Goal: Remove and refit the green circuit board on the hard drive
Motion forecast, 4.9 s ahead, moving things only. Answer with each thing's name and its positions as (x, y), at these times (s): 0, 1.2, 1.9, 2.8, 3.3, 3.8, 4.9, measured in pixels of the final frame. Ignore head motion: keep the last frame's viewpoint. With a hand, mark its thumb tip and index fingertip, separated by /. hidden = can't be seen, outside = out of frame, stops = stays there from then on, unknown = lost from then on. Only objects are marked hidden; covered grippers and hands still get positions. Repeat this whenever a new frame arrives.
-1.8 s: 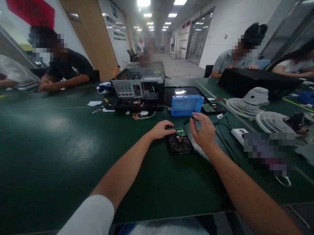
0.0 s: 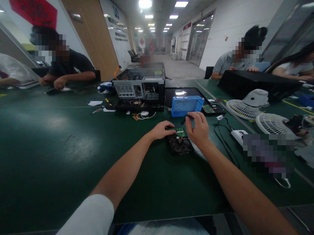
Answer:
black hard drive: (180, 142) (180, 142) (180, 142) (180, 142) (180, 142) (180, 142) (172, 137)
green circuit board: (181, 133) (181, 133) (181, 133) (181, 133) (181, 133) (181, 133) (172, 127)
dark-handled screwdriver: (184, 121) (182, 119) (182, 119) (183, 120) (186, 120) (195, 119) (192, 143)
left hand: (176, 132)/(176, 127) (176, 132)/(176, 127) (176, 132)/(175, 127) (175, 132)/(175, 127) (175, 132)/(175, 127) (175, 131)/(175, 127) (159, 125)/(163, 125)
right hand: (188, 119)/(187, 113) (185, 120)/(182, 112) (185, 119)/(185, 111) (184, 121)/(187, 113) (182, 121)/(188, 116) (191, 120)/(194, 110) (178, 135)/(179, 138)

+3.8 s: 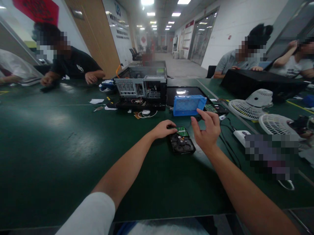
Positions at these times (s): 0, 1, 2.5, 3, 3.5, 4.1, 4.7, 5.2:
black hard drive: (182, 141) (174, 137) (64, 131) (106, 128) (150, 125) (185, 135) (181, 140) (181, 140)
green circuit board: (182, 132) (174, 127) (68, 123) (77, 124) (91, 124) stops
dark-handled screwdriver: (198, 119) (195, 143) (196, 138) (197, 139) (198, 141) (203, 140) (210, 148) (211, 149)
left hand: (177, 131)/(177, 126) (161, 125)/(165, 124) (68, 120)/(74, 125) unknown
right hand: (194, 119)/(198, 110) (181, 135)/(181, 138) (186, 130)/(183, 126) (187, 130)/(184, 126) (186, 128)/(183, 126) (192, 122)/(191, 126) (191, 124)/(191, 128) (190, 125)/(191, 130)

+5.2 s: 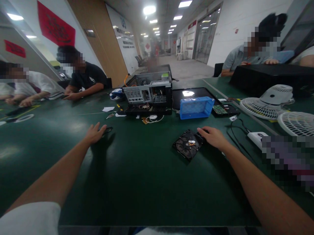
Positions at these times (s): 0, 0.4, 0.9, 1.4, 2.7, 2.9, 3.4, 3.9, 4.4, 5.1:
green circuit board: (107, 131) (127, 133) (146, 135) (153, 141) (153, 141) (153, 141) (153, 141) (153, 141) (153, 141) (158, 138)

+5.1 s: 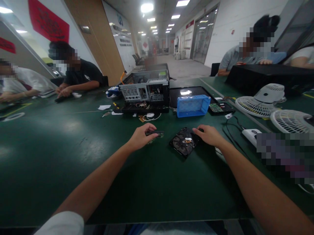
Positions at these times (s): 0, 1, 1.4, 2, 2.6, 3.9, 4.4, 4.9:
green circuit board: (155, 135) (186, 123) (186, 121) (187, 122) (188, 121) (185, 126) (188, 130) (193, 126)
dark-handled screwdriver: (216, 151) (204, 137) (204, 137) (204, 136) (206, 134) (205, 136) (207, 139) (208, 139)
left hand: (157, 135)/(156, 129) (184, 122)/(182, 119) (183, 120)/(181, 117) (185, 120)/(183, 120) (183, 116)/(183, 126) (187, 124)/(187, 123) (188, 127)/(186, 122) (194, 156)/(185, 127)
right hand: (194, 129)/(197, 133) (192, 126)/(192, 125) (191, 127)/(194, 127) (193, 126)/(197, 127) (194, 123)/(197, 126) (193, 126)/(193, 125) (193, 126)/(193, 126) (196, 123)/(197, 124)

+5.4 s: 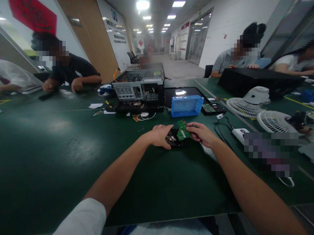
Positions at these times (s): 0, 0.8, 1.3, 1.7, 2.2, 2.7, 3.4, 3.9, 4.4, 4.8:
left hand: (171, 149)/(173, 125) (179, 139)/(179, 124) (173, 148)/(176, 124) (175, 144)/(176, 124) (175, 143)/(176, 126) (175, 142)/(176, 126) (190, 154)/(187, 139) stops
right hand: (186, 128)/(187, 126) (185, 136)/(181, 123) (185, 136)/(182, 123) (185, 134)/(183, 121) (183, 134)/(183, 122) (184, 134)/(183, 123) (183, 134)/(183, 125) stops

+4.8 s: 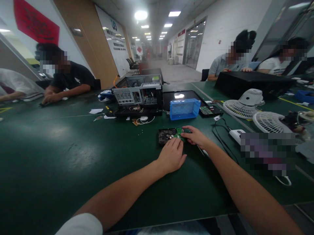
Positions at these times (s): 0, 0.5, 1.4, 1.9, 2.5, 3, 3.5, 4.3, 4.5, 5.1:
left hand: (188, 155)/(185, 142) (187, 155)/(185, 141) (182, 149)/(181, 139) (181, 149)/(181, 145) (181, 148)/(180, 141) (175, 142)/(174, 133) (175, 142)/(174, 134) (176, 143)/(176, 136) (177, 143)/(178, 137) (178, 144)/(180, 140)
right hand: (181, 134)/(182, 128) (181, 134)/(182, 129) (182, 131)/(182, 129) (183, 131)/(184, 129) (184, 131)/(185, 123) (184, 131)/(185, 122) (184, 132)/(185, 124) stops

